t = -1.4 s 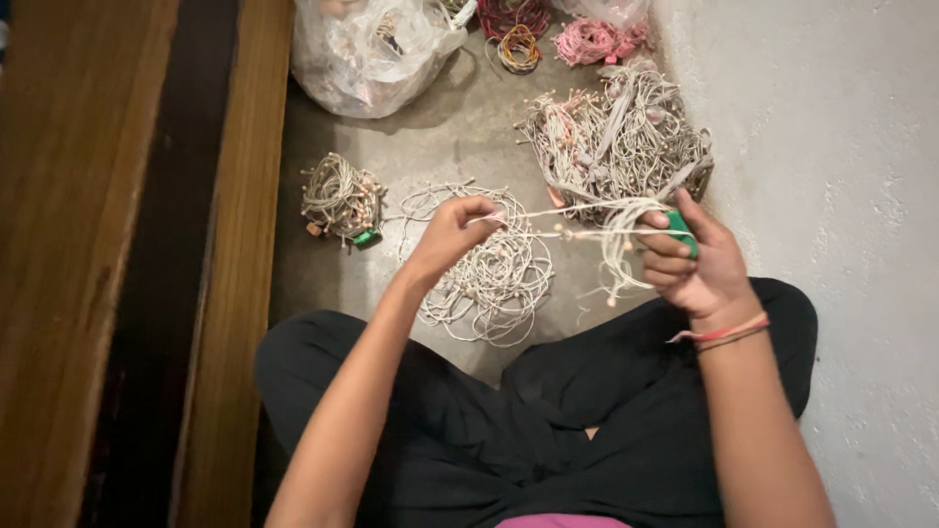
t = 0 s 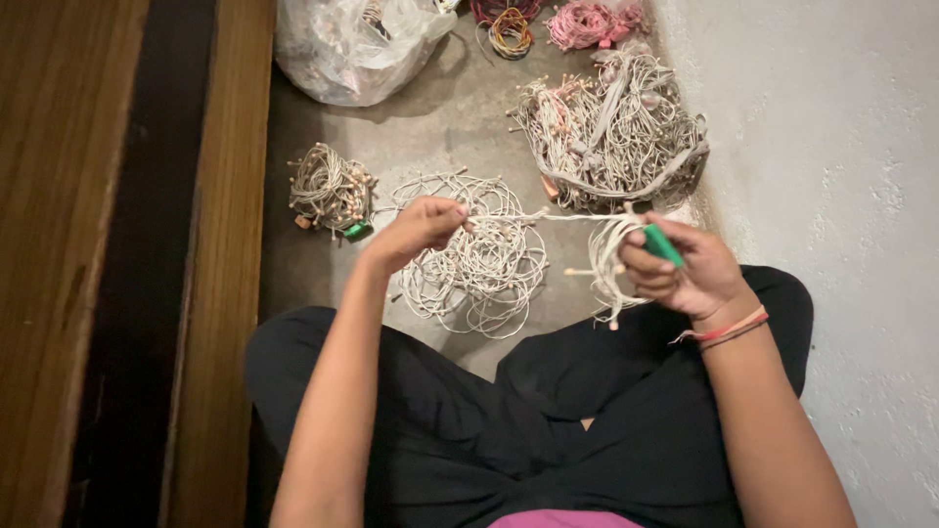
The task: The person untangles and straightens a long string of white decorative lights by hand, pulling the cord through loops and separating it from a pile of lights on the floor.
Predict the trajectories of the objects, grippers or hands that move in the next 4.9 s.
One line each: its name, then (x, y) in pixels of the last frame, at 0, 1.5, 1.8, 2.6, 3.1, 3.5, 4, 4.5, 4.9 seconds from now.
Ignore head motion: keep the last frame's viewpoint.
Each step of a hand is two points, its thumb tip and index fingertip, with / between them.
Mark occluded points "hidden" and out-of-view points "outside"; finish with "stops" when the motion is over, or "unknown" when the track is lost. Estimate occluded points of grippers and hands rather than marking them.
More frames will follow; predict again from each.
white string lights with green plug: (550, 227) (552, 196) (552, 202) (572, 214) (566, 220) (566, 225) stops
left hand: (465, 213)/(465, 234) (533, 187)/(538, 183) (532, 201)/(538, 198) (550, 227)/(549, 214) (531, 233)/(531, 226) (555, 243)/(550, 228) (542, 229)/(546, 223) (551, 235)/(551, 225) (545, 237)/(549, 230)
right hand: (654, 213)/(645, 243) (680, 160)/(666, 198) (599, 201)/(595, 217) (587, 214)/(587, 213) (582, 222)/(582, 213) (577, 228)/(577, 220) (573, 231)/(573, 223) (572, 230)/(572, 234) (568, 235)/(567, 238)

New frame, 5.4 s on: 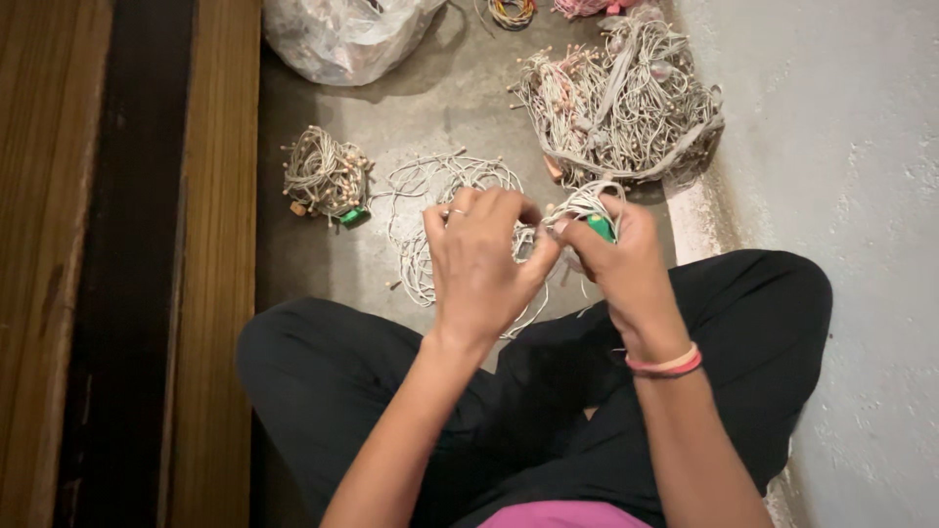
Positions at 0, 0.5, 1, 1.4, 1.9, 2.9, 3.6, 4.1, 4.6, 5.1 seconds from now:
white string lights with green plug: (558, 217) (554, 219) (551, 217) (543, 215) (545, 210) (536, 216) stops
left hand: (550, 233)/(532, 222) (544, 230)/(535, 220) (530, 219)/(519, 211) (533, 219)/(522, 207) (528, 218)/(518, 210) (520, 208)/(514, 207) (505, 205)/(507, 190) (523, 228)/(528, 198) (503, 218)/(506, 193) (526, 242)/(517, 190)
right hand: (562, 227)/(566, 229) (584, 206)/(590, 226) (576, 204)/(590, 215) (557, 209)/(563, 215) (572, 203)/(584, 208) (595, 203)/(582, 208) (596, 204)/(588, 210) (590, 201)/(581, 207) stops

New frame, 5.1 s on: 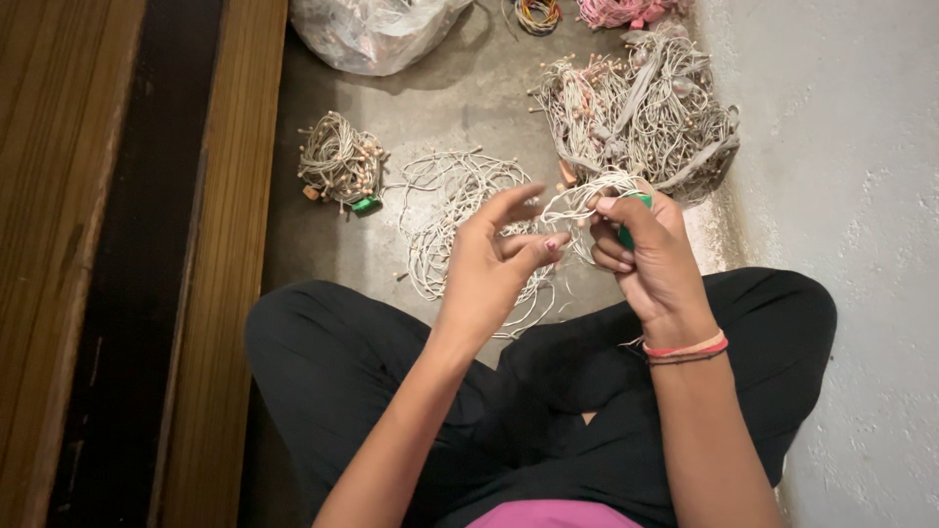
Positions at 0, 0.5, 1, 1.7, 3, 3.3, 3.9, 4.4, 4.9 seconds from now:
white string lights with green plug: (552, 217) (546, 218) (541, 219) (539, 220) (580, 232) (576, 234) (574, 234) (562, 242) (550, 246)
left hand: (547, 240)/(542, 187) (527, 222)/(535, 198) (508, 209)/(518, 189) (522, 205)/(520, 192) (571, 224)/(574, 214) (576, 237)/(574, 228) (565, 225)/(562, 223) (567, 232)/(551, 246) (538, 197)/(548, 212)
right hand: (607, 204)/(599, 208) (608, 202)/(602, 212) (633, 198)/(608, 216) (600, 210)/(595, 234) (607, 221)/(599, 203) (599, 222)/(596, 207) (601, 216)/(603, 210) (596, 233)/(603, 220) (624, 216)/(618, 227)

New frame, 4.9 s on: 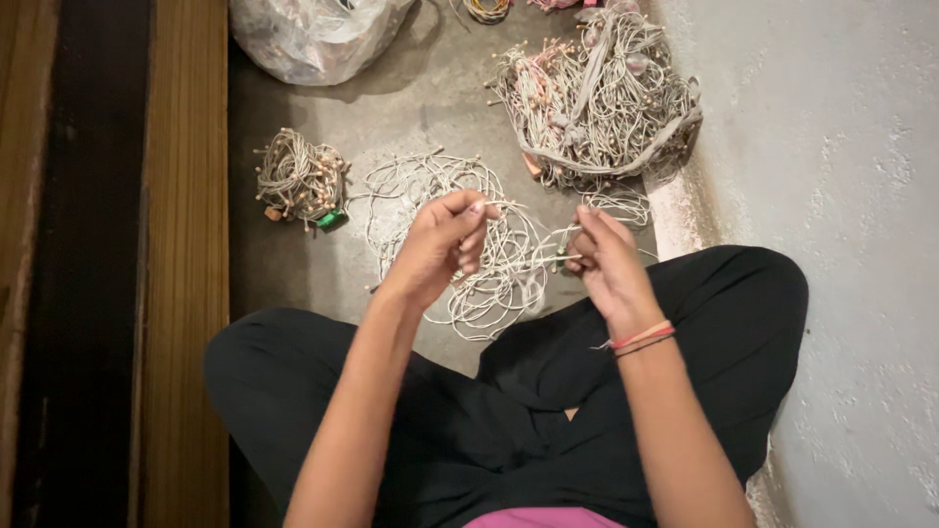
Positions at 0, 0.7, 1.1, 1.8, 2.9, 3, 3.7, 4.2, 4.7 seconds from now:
white string lights with green plug: (506, 249) (501, 252) (509, 259) (498, 253) (497, 253) (494, 251) (463, 239) (463, 245) (453, 241)
left hand: (482, 204)/(496, 217) (450, 228)/(463, 227) (519, 219)/(534, 246) (488, 245)/(481, 202) (513, 228)/(518, 212) (533, 239)/(529, 237) (237, 160)/(247, 164) (270, 136)/(274, 143) (253, 120)/(258, 124)
right hand: (581, 209)/(577, 221) (577, 224)/(552, 189) (528, 268)/(525, 252) (535, 254)/(539, 242) (542, 232)/(538, 229) (540, 232)/(536, 229) (589, 226)/(588, 215) (597, 233)/(599, 211) (533, 183)/(533, 196)

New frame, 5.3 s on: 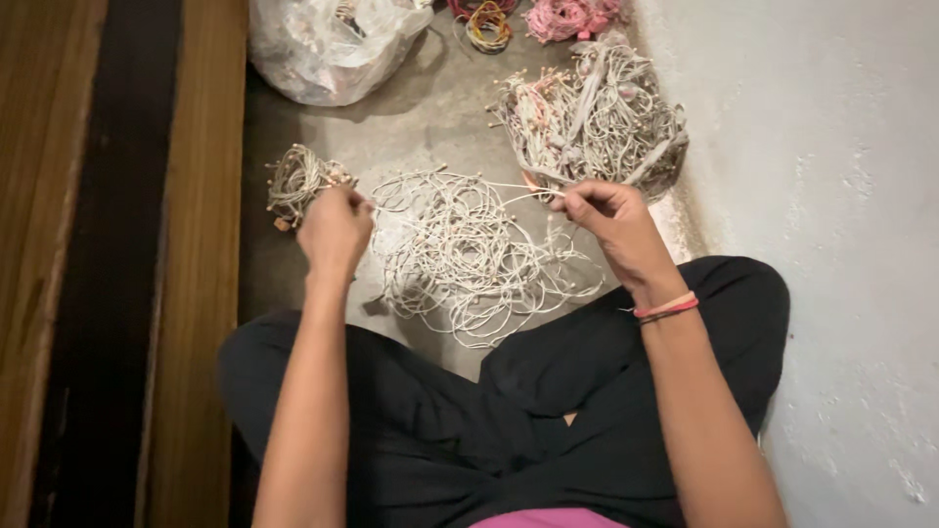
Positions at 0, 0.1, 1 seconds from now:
left hand: (366, 203)/(360, 203) (381, 214)/(378, 214) (449, 180)/(456, 190)
right hand: (569, 199)/(558, 202) (550, 198)/(542, 203) (528, 224)/(529, 219)

